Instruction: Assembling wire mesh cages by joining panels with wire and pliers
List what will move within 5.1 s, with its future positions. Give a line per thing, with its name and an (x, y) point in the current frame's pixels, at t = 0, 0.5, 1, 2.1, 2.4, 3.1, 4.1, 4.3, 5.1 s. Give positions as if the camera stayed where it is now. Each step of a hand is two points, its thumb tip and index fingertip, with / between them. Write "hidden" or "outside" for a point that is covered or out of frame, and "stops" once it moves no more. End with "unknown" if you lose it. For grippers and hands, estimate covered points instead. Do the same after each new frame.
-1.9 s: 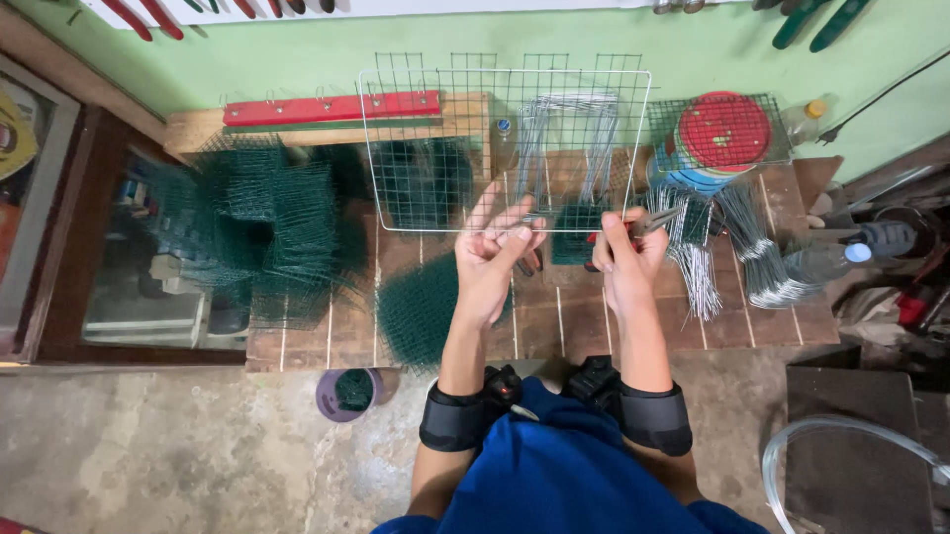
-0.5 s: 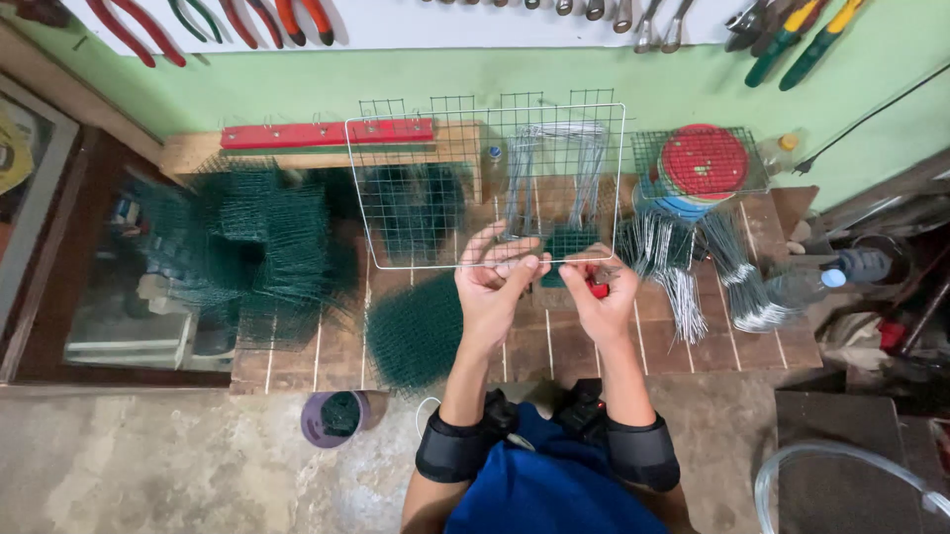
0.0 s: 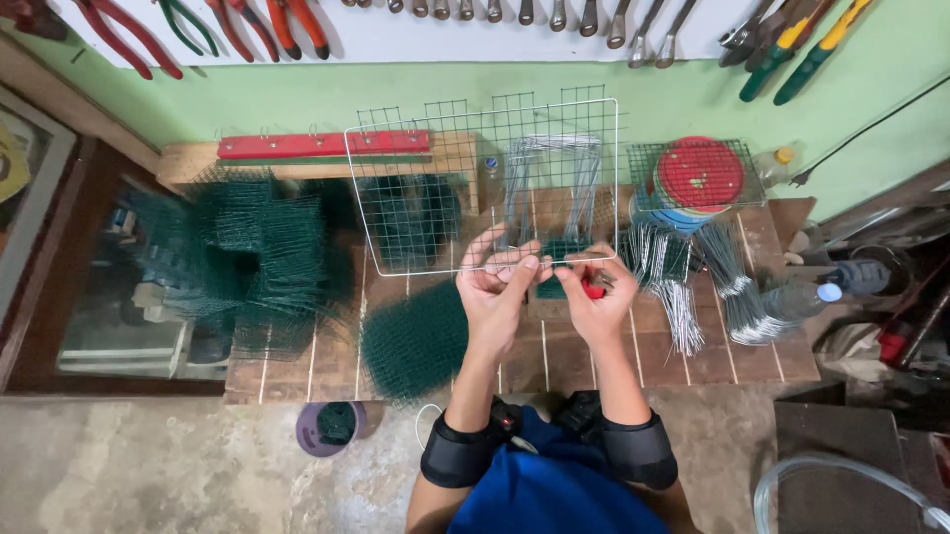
green wire mesh panel with silver rectangular frame: (482, 185) (497, 174) (506, 187) (481, 205) (489, 227) (438, 215) (443, 229) (451, 269) (502, 218)
red-handled pliers: (595, 283) (608, 272) (609, 283) (582, 288) (585, 287) (534, 293) (530, 307) (533, 314) (564, 282)
left hand: (530, 261)/(505, 227) (551, 248)/(522, 216) (553, 263)/(530, 232) (528, 281)/(508, 246) (541, 291)/(527, 257) (509, 270)/(500, 244) (512, 274)/(514, 259) (512, 279)/(514, 271) (524, 283)/(529, 266)
right hand: (560, 268)/(571, 263) (575, 254)/(587, 250) (582, 266)/(585, 272) (558, 282)/(561, 278) (562, 280)/(564, 283) (539, 297)/(526, 287) (539, 292)/(530, 319) (541, 290)/(531, 323) (549, 297)/(554, 273)

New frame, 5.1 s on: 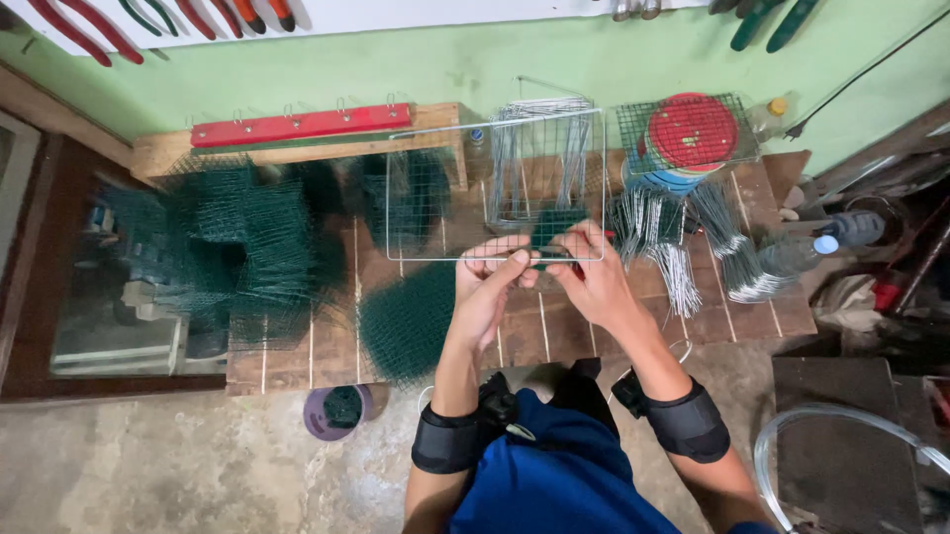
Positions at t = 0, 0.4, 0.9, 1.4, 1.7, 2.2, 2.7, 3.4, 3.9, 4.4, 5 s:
green wire mesh panel with silver rectangular frame: (497, 190) (503, 189) (485, 184) (465, 188) (453, 192) (452, 204) (446, 202) (456, 190) (463, 192) (549, 163) (593, 114)
red-handled pliers: (564, 252) (578, 246) (558, 261) (547, 267) (544, 268) (538, 276) (532, 278) (575, 268) (581, 259) (640, 242) (643, 213)
left hand: (524, 255)/(528, 238) (525, 257)/(529, 239) (522, 260)/(523, 238) (519, 255)/(517, 237) (521, 256)/(517, 239) (527, 256)/(525, 241) (514, 250)/(514, 237) (516, 253)/(512, 238) (520, 261)/(517, 242) (522, 232)/(511, 204) (558, 201)/(511, 167)
right hand: (550, 268)/(553, 244) (549, 267)/(567, 243) (543, 264)/(555, 259) (541, 265)/(537, 255) (544, 268)/(532, 270) (547, 267)/(525, 269) (537, 268)/(530, 293) (553, 249)/(547, 249) (557, 254)/(551, 253) (627, 228)/(619, 225) (616, 195)/(615, 192)

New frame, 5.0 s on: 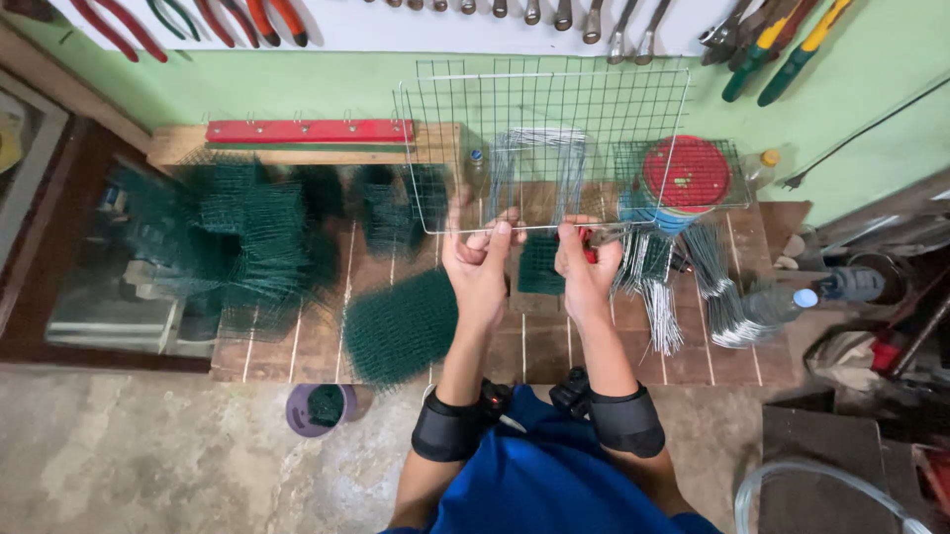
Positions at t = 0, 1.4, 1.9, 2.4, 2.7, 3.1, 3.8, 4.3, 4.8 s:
green wire mesh panel with silver rectangular frame: (546, 148) (582, 164) (594, 171) (600, 176) (610, 187) (614, 187) (586, 180) (576, 164) (584, 175)
red-handled pliers: (591, 246) (624, 258) (635, 262) (636, 266) (644, 261) (648, 259) (632, 255) (592, 279) (595, 276)
left hand: (504, 226)/(467, 190) (576, 240)/(567, 215) (582, 244)/(576, 221) (591, 248)/(587, 226) (593, 251)/(591, 233) (589, 255)/(591, 237) (578, 256)/(578, 232) (572, 246)/(563, 220) (579, 254)/(571, 228)
right hand: (566, 226)/(568, 223) (594, 247)/(603, 245) (599, 250)/(614, 258) (604, 255)/(617, 248) (612, 253)/(626, 250) (608, 254)/(627, 254) (597, 249)/(617, 252) (601, 278)/(578, 277) (601, 271)/(594, 290)

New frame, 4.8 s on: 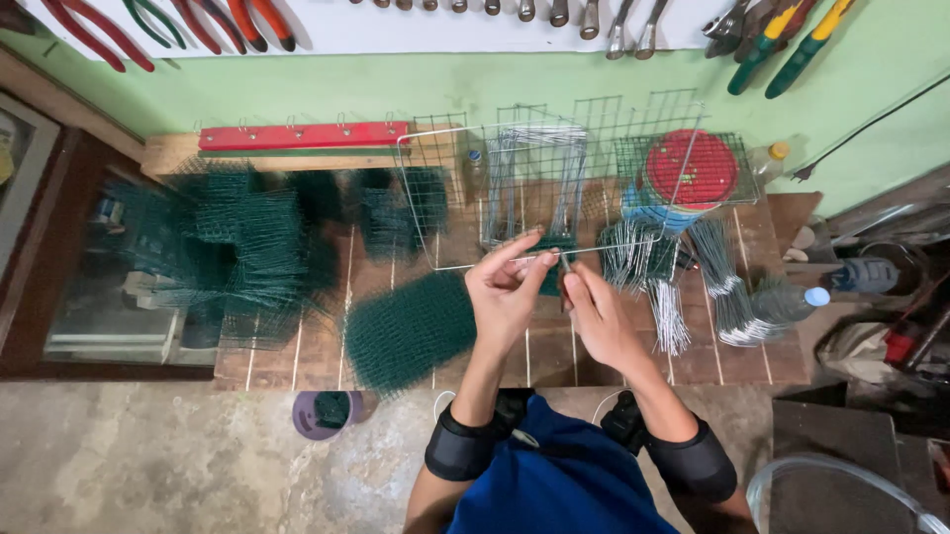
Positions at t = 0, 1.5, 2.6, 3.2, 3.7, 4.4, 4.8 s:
green wire mesh panel with silver rectangular frame: (549, 181) (587, 205) (568, 192) (479, 158) (450, 168) (442, 171) (483, 160)
red-handled pliers: (566, 282) (584, 274) (579, 272) (578, 251) (539, 259) (536, 251) (556, 257)
left hand: (546, 261)/(537, 235) (551, 275)/(549, 243) (558, 263)/(550, 238) (487, 242)/(471, 217) (457, 257)/(431, 216) (453, 254)/(424, 219) (426, 244)/(402, 199)
right hand: (571, 278)/(567, 296) (570, 285)/(573, 264) (572, 276)/(577, 281) (555, 243)/(558, 235) (525, 244)/(519, 245) (518, 240)/(509, 241) (560, 235)/(549, 232)

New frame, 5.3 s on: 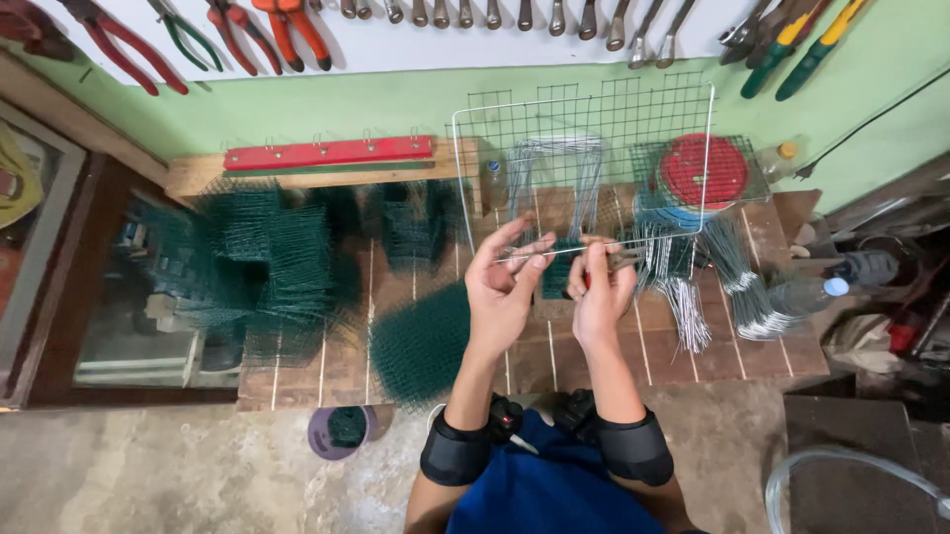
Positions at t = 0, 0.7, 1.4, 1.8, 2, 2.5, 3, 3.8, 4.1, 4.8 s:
green wire mesh panel with silver rectangular frame: (585, 171) (600, 172) (599, 175) (615, 178) (624, 179) (570, 177) (532, 154) (528, 161) (552, 173) (587, 172)
red-handled pliers: (609, 264) (612, 272) (593, 280) (599, 280) (602, 271) (578, 270) (534, 269) (527, 268) (525, 274) (548, 259)
left hand: (540, 260)/(521, 220) (531, 267)/(526, 235) (525, 269)/(520, 236) (542, 272)/(538, 239) (547, 270)/(547, 241) (526, 269)/(516, 234) (510, 262)/(498, 232) (508, 259)/(498, 235) (509, 262)/(504, 245) (513, 279)/(508, 250)
right hand: (598, 245)/(587, 243) (610, 247)/(602, 244) (550, 273)/(576, 254) (559, 268)/(587, 253) (565, 260)/(591, 249) (555, 266)/(565, 249) (536, 277)/(536, 262) (529, 269)/(525, 287) (530, 272)/(531, 302) (538, 278)/(542, 252)

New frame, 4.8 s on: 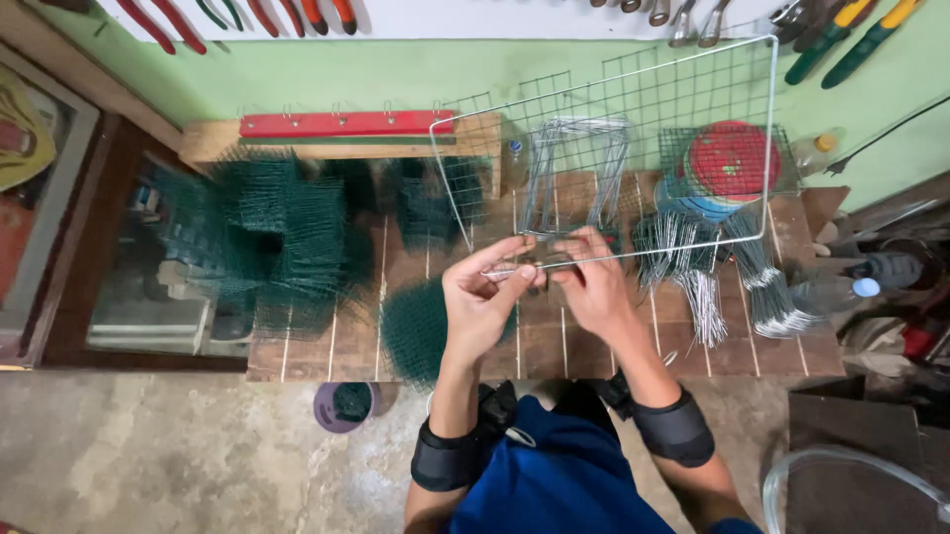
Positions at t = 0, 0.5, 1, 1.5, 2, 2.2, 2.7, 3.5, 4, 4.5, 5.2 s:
green wire mesh panel with silver rectangular frame: (612, 163) (627, 180) (614, 163) (618, 164) (617, 167) (622, 168) (622, 171) (603, 163) (593, 159) (558, 170) (622, 165)
red-handled pliers: (564, 252) (581, 245) (564, 261) (568, 266) (571, 275) (569, 276) (568, 279) (563, 284) (548, 273) (618, 264) (666, 248)
left hand: (529, 272)/(525, 241) (534, 276)/(532, 241) (533, 273)/(527, 240) (538, 273)/(530, 241) (540, 275)/(532, 244) (540, 275)/(534, 245) (543, 271)/(539, 248) (537, 266)/(529, 239) (530, 264)/(522, 242) (517, 262)/(507, 238) (563, 247)/(503, 206)
right hand: (553, 270)/(558, 245) (563, 279)/(565, 242) (551, 272)/(560, 246) (548, 275)/(560, 249) (548, 276)/(551, 259) (550, 275)/(552, 262) (553, 272)/(553, 267) (548, 280)/(550, 271) (542, 271)/(540, 271) (595, 254)/(595, 249) (668, 225)/(655, 225)

